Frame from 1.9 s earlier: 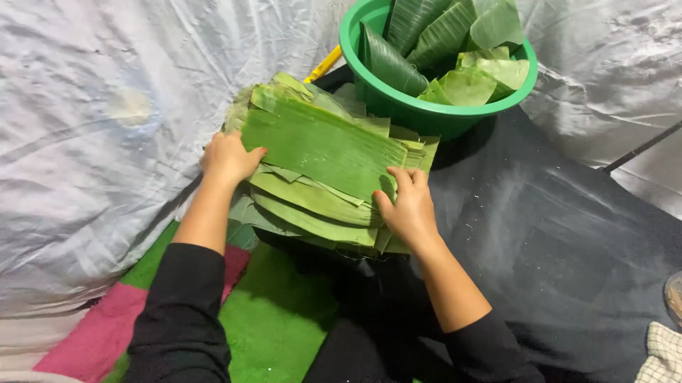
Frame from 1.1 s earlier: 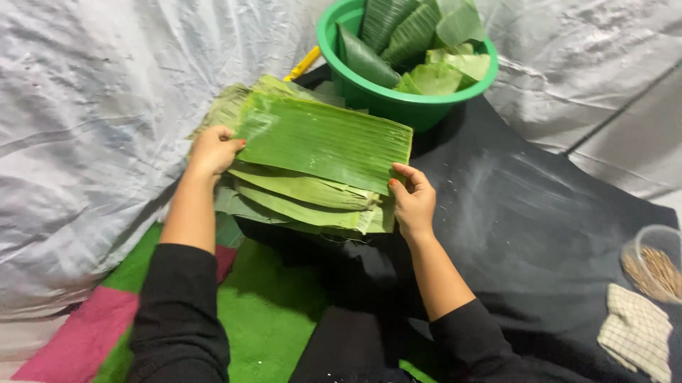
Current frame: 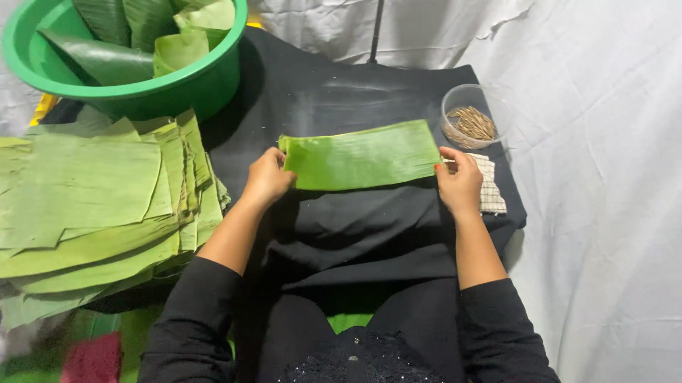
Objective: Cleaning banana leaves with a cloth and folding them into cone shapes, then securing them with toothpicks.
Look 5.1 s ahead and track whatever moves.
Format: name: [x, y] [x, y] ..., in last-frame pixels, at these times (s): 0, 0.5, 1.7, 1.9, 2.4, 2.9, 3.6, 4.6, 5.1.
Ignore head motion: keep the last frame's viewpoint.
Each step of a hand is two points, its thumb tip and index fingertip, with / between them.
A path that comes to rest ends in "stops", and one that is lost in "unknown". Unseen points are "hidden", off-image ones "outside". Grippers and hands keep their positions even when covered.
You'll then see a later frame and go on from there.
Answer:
rectangular banana leaf: [360, 159] [368, 158] [345, 166] [340, 158] [347, 166] [368, 157] [366, 159] [344, 165] [346, 167]
white checkered cloth: [486, 185] [469, 177] [361, 149] [359, 142] [365, 144] [424, 151] [422, 155] [379, 174] [377, 169]
left hand: [297, 176]/[286, 165] [308, 171]/[304, 167] [310, 179]/[306, 168] [307, 179]/[303, 169] [310, 179]/[304, 169] [310, 180]/[304, 169] [308, 182]/[302, 171] [312, 181]/[306, 168] [422, 182]/[414, 163]
right hand: [438, 167]/[442, 150] [464, 181]/[470, 168] [353, 155]/[350, 142] [351, 148]/[348, 133] [356, 143]/[354, 141] [416, 157]/[416, 139] [414, 161]/[412, 144] [440, 166]/[455, 151] [443, 168]/[446, 157]

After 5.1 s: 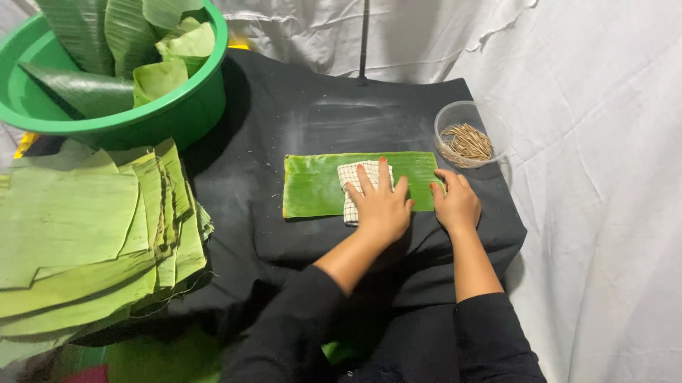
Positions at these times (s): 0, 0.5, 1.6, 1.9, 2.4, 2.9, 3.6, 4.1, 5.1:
rectangular banana leaf: [332, 186] [360, 181] [361, 179] [388, 181] [362, 181] [376, 180] [359, 178] stops
white checkered cloth: [364, 188] [300, 189] [299, 164] [351, 166] [300, 181] [338, 167] [252, 147] [211, 174] [211, 181]
left hand: [409, 203]/[401, 182] [335, 195]/[331, 177] [331, 168]/[324, 155] [379, 181]/[378, 163] [335, 186]/[328, 169] [370, 177]/[363, 160] [279, 149]/[278, 137] [273, 176]/[265, 159] [267, 178]/[279, 173]

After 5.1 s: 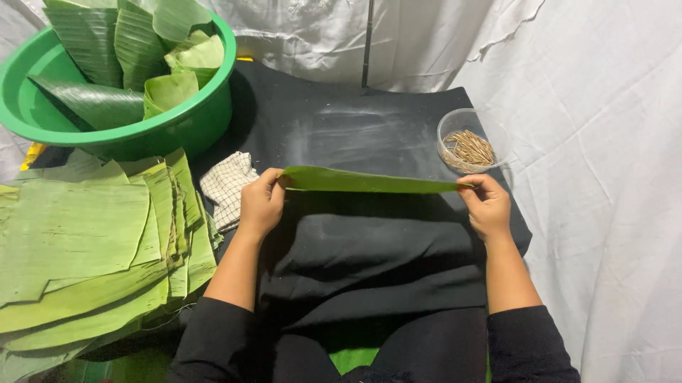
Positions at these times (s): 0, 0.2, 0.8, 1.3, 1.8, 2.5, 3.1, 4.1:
rectangular banana leaf: [373, 182] [370, 194] [359, 183] [362, 188] [361, 186] [334, 188] [366, 183] [357, 187]
white checkered cloth: [229, 187] [229, 187] [229, 187] [221, 181] [221, 146] [372, 178] [332, 186] [393, 183]
left hand: [280, 183]/[291, 178] [277, 169]/[288, 172] [283, 161]/[284, 168] [270, 190]/[245, 155] [226, 164]/[210, 139] [399, 192]/[398, 174] [339, 184]/[339, 173] [419, 198]/[415, 180]
right hand: [455, 186]/[457, 182] [443, 191]/[446, 179] [425, 186]/[433, 167] [437, 181]/[433, 173] [435, 181]/[432, 174] [434, 182]/[423, 174] stops

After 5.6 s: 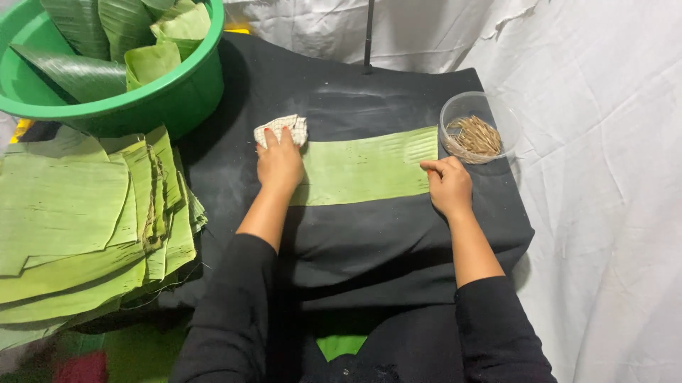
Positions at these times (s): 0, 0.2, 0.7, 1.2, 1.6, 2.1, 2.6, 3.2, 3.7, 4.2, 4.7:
rectangular banana leaf: [361, 170] [379, 169] [320, 172] [355, 171] [380, 171] [354, 171] [353, 172] [357, 174] stops
white checkered cloth: [281, 138] [348, 178] [350, 182] [408, 163] [331, 160] [388, 133] [383, 157] [444, 183] [421, 188] stops
left hand: [298, 148]/[285, 130] [363, 171]/[354, 152] [299, 196]/[287, 161] [298, 198]/[286, 160] [297, 200]/[284, 161] [298, 200]/[283, 161] [296, 200]/[283, 162] [300, 214]/[307, 175] [298, 203]/[305, 175] [289, 191]/[303, 175] [273, 158]/[274, 146]
right hand: [431, 173]/[420, 165] [430, 174]/[424, 159] [372, 177]/[375, 159] [409, 178]/[400, 161] [342, 183]/[326, 164] [404, 154]/[393, 135] [403, 182]/[390, 161] [473, 206]/[463, 187] [443, 196]/[432, 174] [436, 168]/[433, 164] [449, 142]/[454, 137]

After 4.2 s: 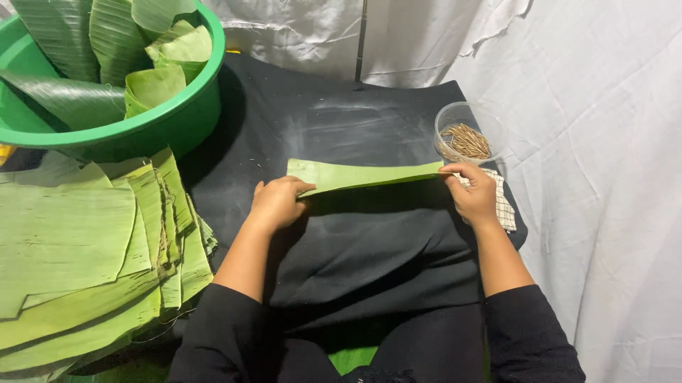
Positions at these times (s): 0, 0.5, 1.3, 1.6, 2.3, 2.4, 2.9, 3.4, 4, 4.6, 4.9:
rectangular banana leaf: [368, 176] [373, 181] [356, 190] [356, 185] [359, 186] [362, 185] [366, 179] [367, 173] [367, 160] [345, 175] [338, 185]
left hand: [300, 206]/[313, 190] [288, 174]/[289, 163] [289, 192]/[271, 158] [296, 198]/[281, 167] [281, 178]/[279, 164] [282, 176]/[279, 164] [271, 183]/[284, 158] [293, 185]/[292, 181] [289, 172]/[281, 167] [310, 178]/[298, 170] [308, 185]/[299, 173]
right hand: [443, 176]/[440, 173] [457, 151]/[461, 147] [422, 178]/[425, 167] [423, 178]/[425, 168] [444, 213]/[429, 186] [435, 213]/[426, 187] [447, 180]/[446, 179] [441, 167]/[442, 172] [437, 176]/[446, 161] [400, 208]/[408, 181] [402, 212]/[404, 188]

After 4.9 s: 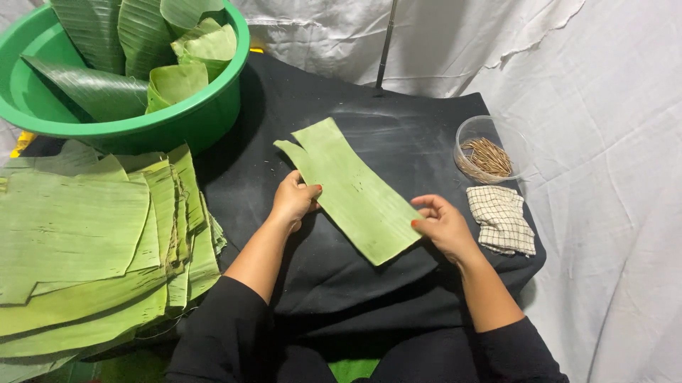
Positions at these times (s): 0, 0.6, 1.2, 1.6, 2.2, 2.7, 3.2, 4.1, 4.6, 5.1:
rectangular banana leaf: [350, 191] [360, 208] [359, 207] [359, 207] [362, 221] [367, 212] [352, 172] [365, 172] [359, 184] [363, 190]
left hand: [319, 189]/[310, 177] [326, 180]/[325, 168] [331, 173]/[351, 159] [333, 178]/[354, 158] [355, 181]/[357, 163] [350, 210]/[340, 166] [309, 167]/[313, 154] [358, 209]/[362, 152] [358, 225]/[367, 199] [349, 237]/[364, 199]
right hand: [412, 225]/[416, 200] [413, 258]/[396, 224] [391, 170]/[394, 133] [375, 184]/[374, 161] [373, 173]/[370, 165] [394, 163]/[393, 149] [388, 173]/[376, 169] [371, 195]/[373, 185] [367, 188]/[366, 186] [376, 188]/[376, 184]

